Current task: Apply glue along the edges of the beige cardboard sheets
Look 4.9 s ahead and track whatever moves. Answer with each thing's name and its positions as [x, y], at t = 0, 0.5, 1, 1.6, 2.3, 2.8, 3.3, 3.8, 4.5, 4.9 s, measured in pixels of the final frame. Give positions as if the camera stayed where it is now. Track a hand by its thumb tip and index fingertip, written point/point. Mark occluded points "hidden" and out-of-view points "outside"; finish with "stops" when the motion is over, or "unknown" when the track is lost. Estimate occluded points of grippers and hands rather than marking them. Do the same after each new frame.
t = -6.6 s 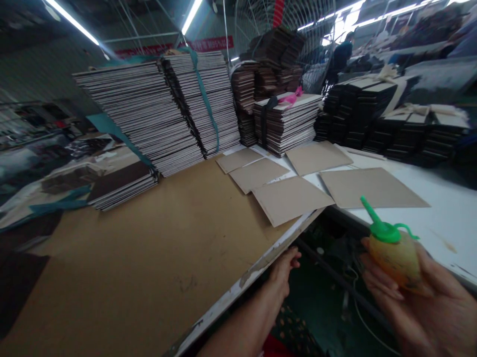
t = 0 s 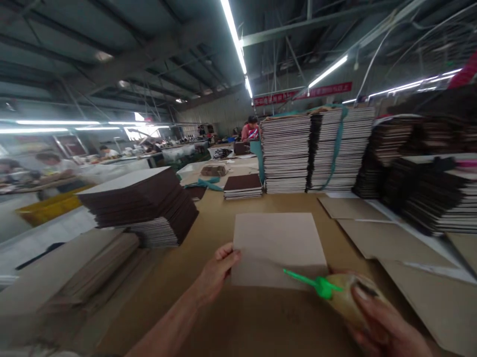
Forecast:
glue bottle with green nozzle: hidden [338, 275] [360, 265] [252, 214] [259, 225] [256, 227] [249, 233] [250, 229] [246, 231] [249, 227]
beige cardboard sheet: [278, 249] [293, 230] [255, 208] [249, 207] [253, 208] stops
left hand: [241, 253]/[244, 250] [264, 245]/[261, 242] [254, 221]/[253, 220] [248, 227]/[250, 222] [253, 227]/[255, 222] [257, 231]/[258, 225] stops

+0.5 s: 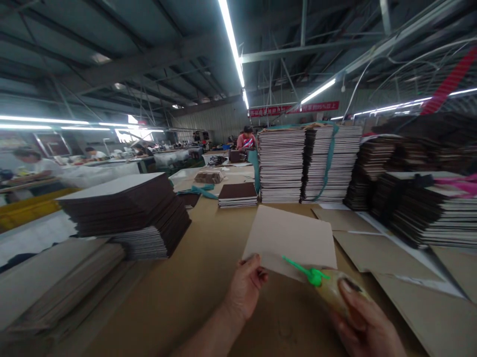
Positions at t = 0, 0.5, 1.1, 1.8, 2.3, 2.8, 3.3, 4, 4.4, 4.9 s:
glue bottle with green nozzle: [337, 291] [357, 280] [250, 226] [256, 236] [254, 239] [247, 245] [248, 241] [244, 244] [246, 239] [246, 245]
beige cardboard sheet: [291, 243] [252, 219] [246, 218] [250, 219] [255, 221] stops
left hand: [261, 258]/[259, 255] [250, 233]/[249, 231] [244, 239]/[246, 234] [250, 239]/[251, 233] [254, 243]/[254, 236] [252, 241]/[253, 238] [253, 244]/[253, 236] stops
right hand: [339, 284]/[335, 280] [364, 279]/[361, 279] [247, 224]/[256, 215] [254, 236]/[260, 228] [253, 239]/[257, 231] [247, 245]/[251, 235] [247, 243]/[251, 234] [242, 242]/[248, 234] [243, 243]/[248, 234] [244, 246]/[248, 238]

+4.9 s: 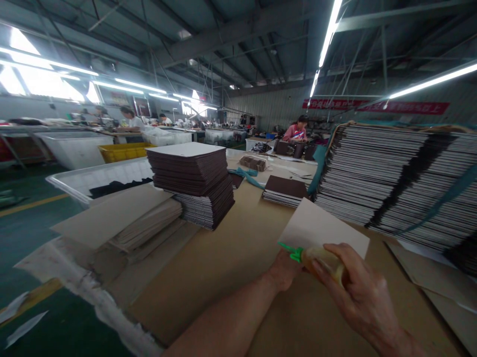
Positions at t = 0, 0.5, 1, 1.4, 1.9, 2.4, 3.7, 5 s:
glue bottle with green nozzle: [321, 262] [328, 257] [333, 252] [342, 246] [337, 250] [357, 242] [364, 235] [417, 258]
beige cardboard sheet: [323, 233] [322, 232] [324, 230] [318, 244] [321, 232] [319, 243] [322, 246] [331, 251]
left hand: [320, 261]/[317, 245] [319, 260]/[315, 245] [320, 259]/[317, 247] [319, 261]/[314, 247] [320, 261]/[316, 248] [319, 260]/[316, 250] [321, 264]/[319, 253] [323, 267]/[319, 258]
right hand: [320, 263]/[323, 254] [328, 256]/[333, 246] [331, 259]/[336, 247] [338, 248]/[347, 237] [334, 252]/[339, 240] [357, 242]/[364, 231] [363, 235]/[373, 225] [408, 254]/[420, 245]

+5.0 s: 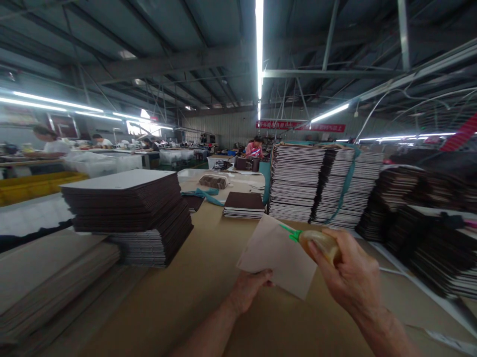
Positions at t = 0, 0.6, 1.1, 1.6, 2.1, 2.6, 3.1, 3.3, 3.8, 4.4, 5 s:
glue bottle with green nozzle: [317, 244] [317, 244] [325, 250] [333, 254] [346, 261] [348, 261] [358, 267] [358, 268] [359, 268] [372, 275] [374, 278]
right hand: [311, 243]/[319, 233] [316, 246]/[323, 236] [325, 251]/[332, 243] [327, 252]/[335, 245] [339, 259]/[350, 254] [340, 259]/[350, 254] [352, 265]/[363, 261] [353, 265]/[363, 262] [352, 264]/[364, 262] [366, 271]/[376, 268] [369, 276]/[380, 272]

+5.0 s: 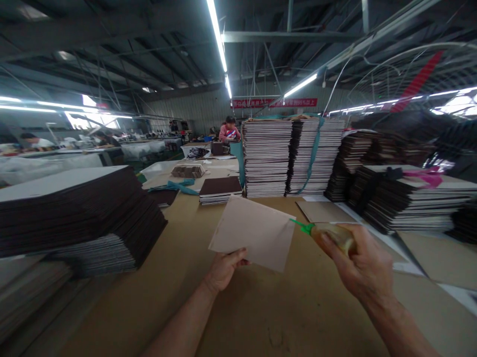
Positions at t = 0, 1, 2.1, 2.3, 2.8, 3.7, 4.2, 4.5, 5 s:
glue bottle with green nozzle: [330, 237] [334, 247] [339, 260] [334, 264] [329, 264] [321, 281] [321, 283] [319, 290] [319, 285]
right hand: [325, 237]/[335, 230] [325, 241]/[337, 235] [334, 257]/[343, 250] [330, 262]/[338, 254] [324, 266]/[332, 257] [319, 279]/[322, 268] [317, 285]/[320, 271] [315, 291]/[318, 277] [316, 289]/[320, 278]

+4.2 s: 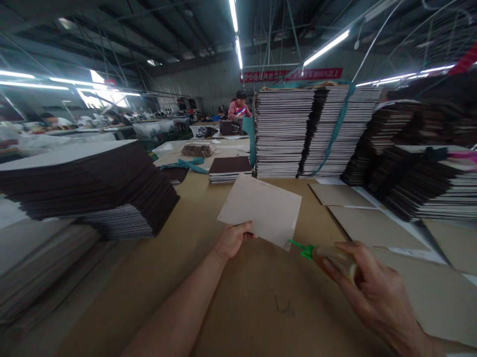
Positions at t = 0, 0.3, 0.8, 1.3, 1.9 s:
glue bottle with green nozzle: [333, 262] [330, 268] [330, 264] [307, 237] [261, 212]
right hand: [328, 263]/[333, 251] [326, 269]/[330, 256] [327, 267]/[331, 257] [303, 235]/[309, 224] [256, 215]/[264, 204]

